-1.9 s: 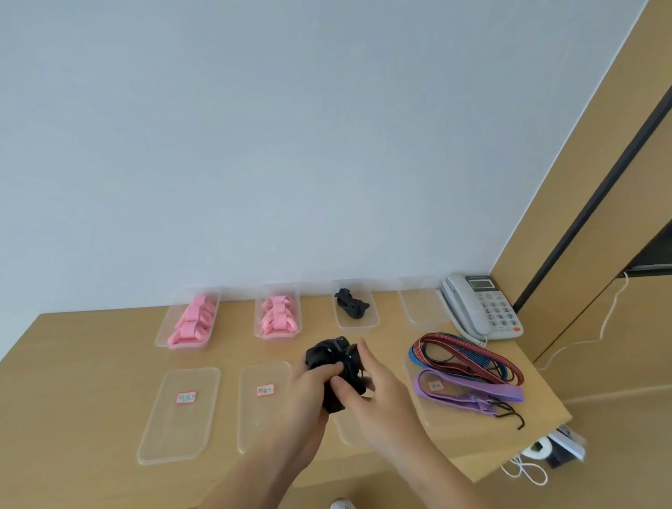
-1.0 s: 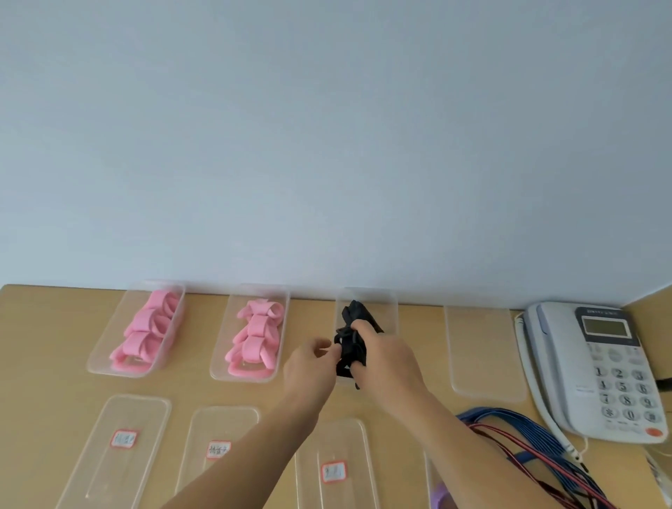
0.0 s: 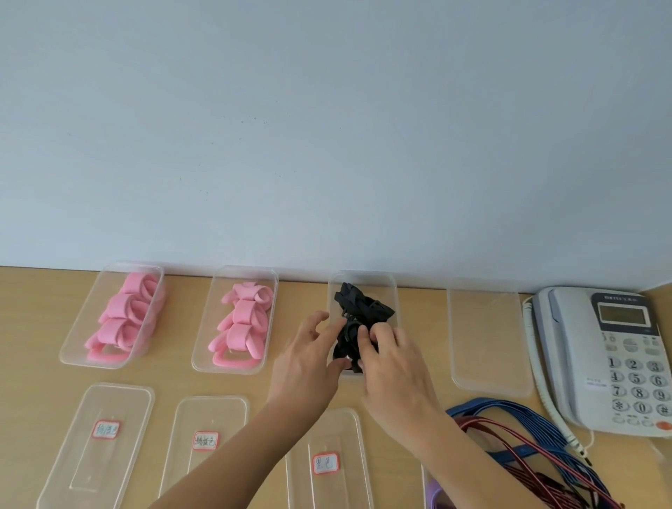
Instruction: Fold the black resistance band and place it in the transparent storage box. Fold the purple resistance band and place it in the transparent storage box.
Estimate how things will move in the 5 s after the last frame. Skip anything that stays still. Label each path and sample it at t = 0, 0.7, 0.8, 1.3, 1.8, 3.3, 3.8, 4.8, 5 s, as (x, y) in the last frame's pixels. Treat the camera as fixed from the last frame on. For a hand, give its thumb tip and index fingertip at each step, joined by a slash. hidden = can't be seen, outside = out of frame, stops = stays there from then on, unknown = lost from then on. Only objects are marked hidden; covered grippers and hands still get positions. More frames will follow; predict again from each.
black resistance band: (352, 342) (357, 345) (356, 350) (352, 356) stops
purple resistance band with hooks: (435, 494) (435, 494) (435, 494) (435, 494) outside outside hidden hidden hidden
left hand: (346, 362)/(345, 319) (339, 369)/(346, 336) (338, 385)/(346, 353) outside outside outside unknown
right hand: (368, 374)/(366, 335) (360, 381)/(361, 343) (360, 389)/(363, 346) outside outside outside unknown

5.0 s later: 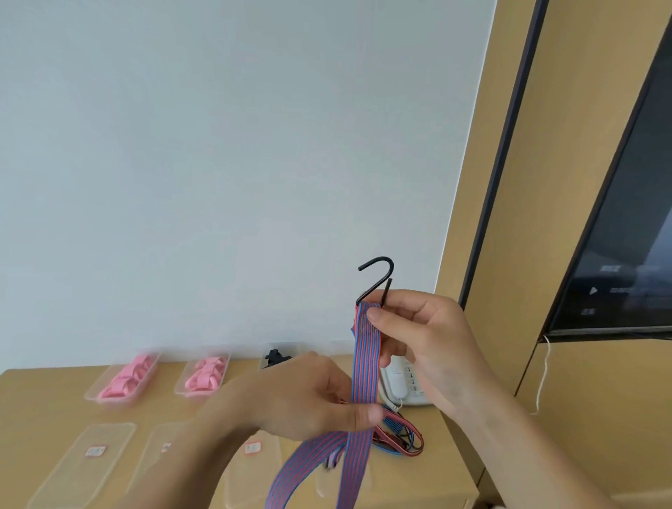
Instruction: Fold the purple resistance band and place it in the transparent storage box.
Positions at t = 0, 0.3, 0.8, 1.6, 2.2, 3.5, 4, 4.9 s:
purple resistance band with hooks: (364, 388) (371, 360) (381, 360) (371, 360) (380, 354) (376, 346) (375, 365) (370, 365)
left hand: (389, 407)/(366, 427) (383, 339)/(382, 351) (387, 313)/(396, 346) (384, 336)/(364, 315) (373, 337)/(385, 350) (362, 319)/(383, 335) (366, 332)/(384, 348) (366, 348)/(368, 336)
right hand: (370, 314)/(361, 305) (389, 288)/(386, 279) (405, 299)/(393, 299) (382, 325)/(372, 322) (386, 326)/(383, 315) (378, 339)/(380, 317) (388, 352)/(388, 347) (378, 361)/(375, 336)

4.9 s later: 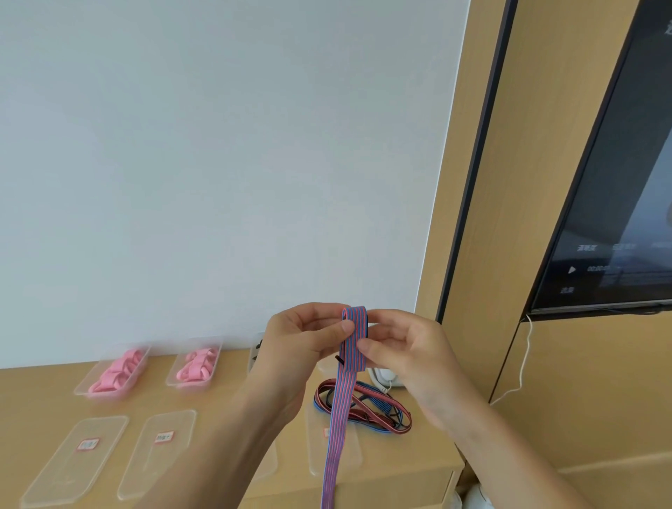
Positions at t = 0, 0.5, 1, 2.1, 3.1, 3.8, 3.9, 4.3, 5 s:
purple resistance band with hooks: (353, 344) (363, 333) (365, 331) (354, 342) (359, 329) (354, 354) (354, 350) (350, 348) (365, 329)
left hand: (348, 328)/(350, 316) (346, 312)/(364, 335) (355, 306)/(379, 336) (343, 331)/(347, 309) (342, 312)/(365, 340) (346, 335)/(350, 327) (346, 332)/(343, 318) (348, 333)/(346, 309) (353, 313)/(368, 338)
right hand: (359, 340)/(356, 316) (365, 326)/(361, 308) (372, 325)/(365, 304) (366, 337)/(354, 327) (362, 332)/(358, 310) (376, 344)/(360, 327) (368, 338)/(355, 323) (354, 348)/(347, 327) (363, 335)/(366, 310)

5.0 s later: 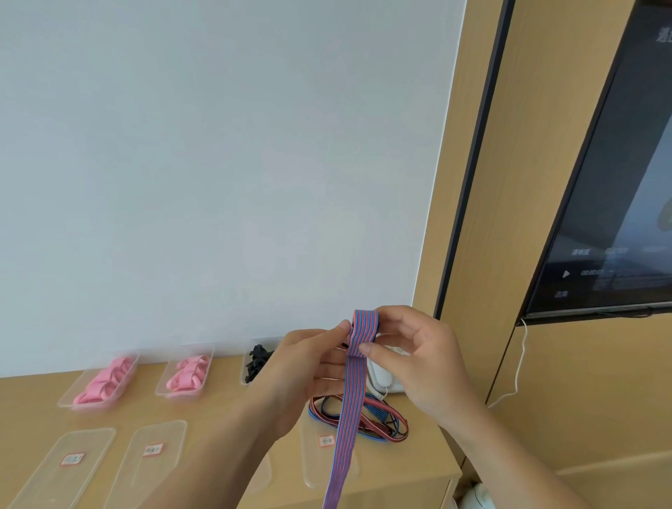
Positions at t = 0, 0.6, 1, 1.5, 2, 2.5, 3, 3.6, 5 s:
purple resistance band with hooks: (362, 340) (353, 365) (348, 358) (351, 355) (367, 335) (357, 362) (353, 372) (359, 365) (367, 360)
left hand: (350, 323)/(366, 349) (338, 349)/(348, 336) (336, 343)/(338, 321) (344, 343)/(343, 311) (344, 321)/(370, 356) (348, 329)/(364, 348) (338, 350)/(342, 340) (353, 336)/(350, 324) (362, 335)/(374, 350)
right hand: (361, 345)/(364, 320) (379, 357)/(353, 345) (360, 351)/(347, 341) (352, 360)/(346, 337) (364, 338)/(364, 313) (362, 366)/(365, 342) (372, 358)/(358, 355) (363, 364)/(351, 354) (371, 370)/(374, 341)

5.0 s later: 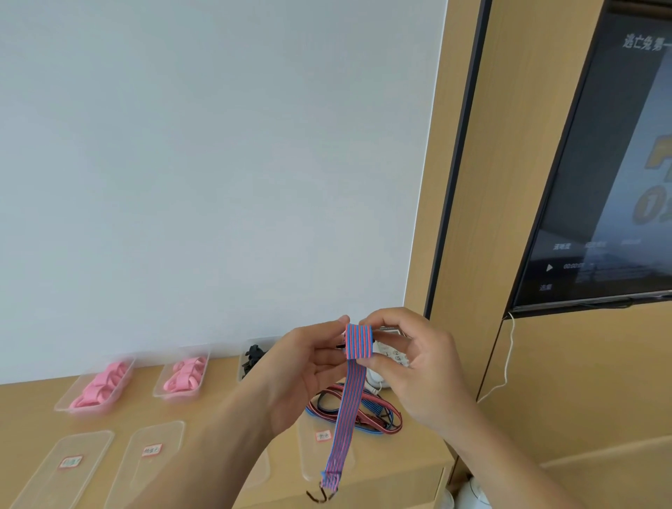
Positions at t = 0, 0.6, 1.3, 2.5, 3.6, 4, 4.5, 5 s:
purple resistance band with hooks: (358, 347) (352, 362) (338, 342) (351, 358) (361, 334) (348, 351) (321, 376) (267, 397)
left hand: (352, 324)/(365, 338) (343, 334)/(352, 344) (331, 335)/(336, 305) (349, 326)/(361, 341) (339, 330)/(361, 370) (332, 324)/(357, 366) (316, 359)/(325, 363) (270, 384)/(263, 373)
right hand: (362, 356)/(363, 329) (365, 356)/(357, 335) (347, 346)/(346, 328) (360, 360)/(355, 329) (363, 336)/(360, 320) (348, 367)/(348, 329) (342, 380)/(335, 352) (287, 400)/(283, 397)

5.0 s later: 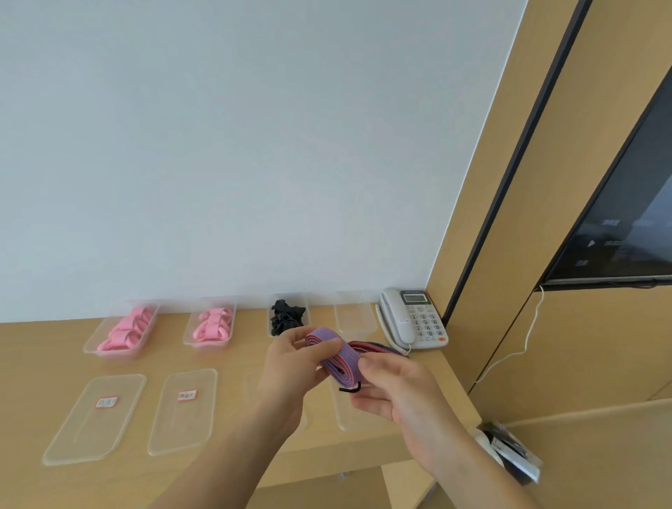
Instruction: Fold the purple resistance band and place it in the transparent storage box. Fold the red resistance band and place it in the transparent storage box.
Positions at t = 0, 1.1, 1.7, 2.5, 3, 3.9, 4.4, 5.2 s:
purple resistance band with hooks: (337, 358) (351, 294) (345, 306) (351, 309) (351, 309) hidden hidden hidden
red striped resistance band with hooks: (368, 348) (368, 348) (368, 348) (368, 348) (370, 350) (412, 315) (521, 398) (536, 409)
left hand: (338, 345)/(325, 332) (349, 310)/(336, 301) (343, 323)/(334, 306) (344, 345)/(345, 335) (351, 344)/(346, 326) (409, 277)/(425, 270) (505, 322)/(529, 326) (562, 435)/(562, 428)
right hand: (361, 362)/(353, 359) (354, 302)/(358, 298) (356, 330)/(360, 316) (375, 352)/(383, 344) (388, 343)/(386, 344) (439, 276)/(437, 273) (539, 391)/(533, 380) (562, 350)/(544, 359)

